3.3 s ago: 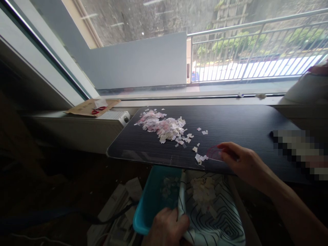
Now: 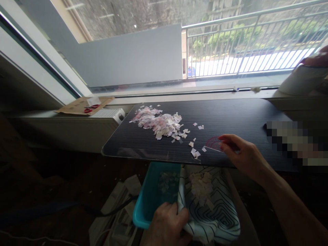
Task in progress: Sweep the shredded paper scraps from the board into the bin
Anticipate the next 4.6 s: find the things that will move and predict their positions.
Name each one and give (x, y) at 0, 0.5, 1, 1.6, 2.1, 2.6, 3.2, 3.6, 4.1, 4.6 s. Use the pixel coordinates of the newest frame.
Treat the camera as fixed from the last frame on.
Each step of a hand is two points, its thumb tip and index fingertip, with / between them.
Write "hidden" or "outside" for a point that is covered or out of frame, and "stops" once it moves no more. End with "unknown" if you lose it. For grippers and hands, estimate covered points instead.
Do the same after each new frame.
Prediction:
pink transparent protractor: (215, 144) (201, 147) (210, 155) (208, 154) (213, 146) (200, 140) (203, 132) (200, 127) (193, 135) (196, 132)
teal bin with patterned liner: (182, 200) (182, 200) (183, 200) (184, 200) (206, 200) (203, 198) (177, 197) (176, 196) stops
left hand: (182, 228)/(183, 223) (181, 227)/(182, 222) (183, 232)/(183, 226) (186, 234)/(184, 226) (207, 228)/(201, 222) (208, 227)/(198, 219) (188, 224)/(176, 220) unknown
right hand: (221, 146)/(218, 140) (207, 149)/(203, 147) (218, 156)/(213, 153) (219, 157)/(214, 155) (220, 148)/(215, 145) (207, 144)/(201, 142) (208, 130)/(205, 129) (204, 126)/(201, 126) (199, 135)/(193, 135) (200, 133)/(196, 134)

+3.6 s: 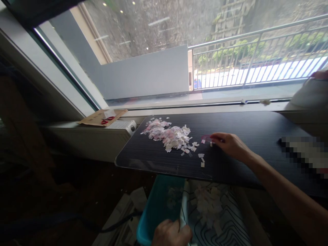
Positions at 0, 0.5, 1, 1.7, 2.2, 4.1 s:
pink transparent protractor: (210, 139) (204, 148) (206, 145) (216, 156) (216, 158) (203, 151)
right hand: (214, 139)/(211, 138) (209, 148)/(204, 148) (211, 146)/(206, 146) (221, 158)/(215, 157) (222, 159)/(216, 158) (208, 151)/(203, 151)

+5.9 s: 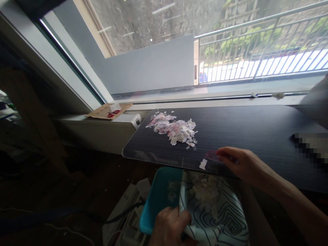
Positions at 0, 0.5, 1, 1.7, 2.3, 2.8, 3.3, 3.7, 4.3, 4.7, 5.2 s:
pink transparent protractor: (214, 156) (209, 167) (203, 145) (208, 142) (210, 142) (208, 145) (204, 148) (202, 150) (202, 148) (200, 152) (205, 150)
teal bin with patterned liner: (184, 204) (185, 204) (186, 203) (191, 203) (188, 205) (191, 204) stops
left hand: (184, 234)/(187, 227) (186, 235)/(187, 227) (192, 231)/(187, 228) (195, 239)/(190, 224) (189, 235)/(190, 228) (190, 234)/(192, 230) (189, 233)/(192, 229) (188, 234)/(192, 228) (190, 235)/(192, 227) (192, 234)/(192, 227) (193, 238)/(193, 227)
right hand: (222, 158)/(216, 158) (218, 164)/(212, 166) (210, 145)/(202, 143) (215, 145)/(210, 137) (214, 143)/(215, 134) (213, 145)/(212, 136) (211, 148)/(208, 138) (210, 149)/(206, 139) (208, 149)/(205, 139) (208, 151)/(203, 143) (210, 149)/(206, 141)

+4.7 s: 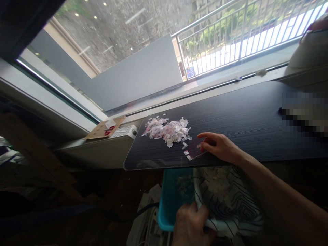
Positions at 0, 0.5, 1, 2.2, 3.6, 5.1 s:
pink transparent protractor: (196, 148) (199, 144) (193, 148) (194, 141) (192, 151) (207, 142)
teal bin with patterned liner: (199, 199) (200, 199) (201, 200) (202, 197) (204, 196) (190, 198)
left hand: (206, 228)/(205, 220) (208, 231)/(206, 220) (207, 229)/(207, 220) (213, 232)/(206, 219) (219, 239)/(210, 221) (198, 223)/(196, 217)
right hand: (202, 145)/(196, 138) (204, 143)/(198, 136) (201, 145)/(195, 137) (198, 141)/(195, 134) (198, 150)/(195, 141) (213, 142)/(210, 134)

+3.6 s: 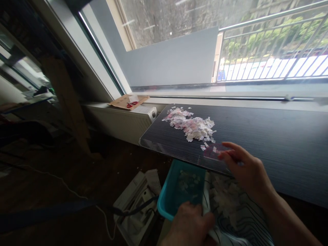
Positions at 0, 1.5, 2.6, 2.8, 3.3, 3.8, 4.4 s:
pink transparent protractor: (214, 153) (233, 151) (227, 155) (220, 141) (214, 143) (215, 143) (213, 160)
teal bin with patterned liner: (207, 200) (194, 196) (194, 197) (198, 198) (201, 199) (209, 200) (210, 201)
left hand: outside/(206, 225) (196, 223)/(196, 216) (196, 223)/(195, 217) (197, 230)/(196, 220) (203, 240)/(200, 223) outside/(208, 225) (214, 244)/(209, 224)
right hand: (222, 155)/(220, 145) (242, 153)/(239, 144) (237, 155)/(236, 145) (228, 144)/(227, 135) (221, 142)/(219, 134) (221, 146)/(220, 137) (223, 162)/(220, 151)

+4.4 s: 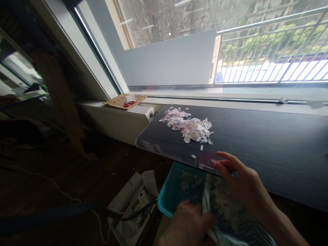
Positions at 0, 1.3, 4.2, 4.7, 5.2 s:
pink transparent protractor: (210, 161) (226, 154) (246, 135) (252, 146) (257, 159)
teal bin with patterned liner: (207, 202) (190, 197) hidden hidden (203, 200)
pile of shredded paper scraps: (189, 126) (189, 126) (209, 134) (214, 134) (210, 135)
left hand: (210, 245)/(205, 226) (188, 224)/(191, 217) unknown
right hand: (220, 163)/(217, 152) (234, 156)/(232, 147) (252, 137)/(245, 133) (257, 152)/(247, 145) (267, 164)/(260, 155)

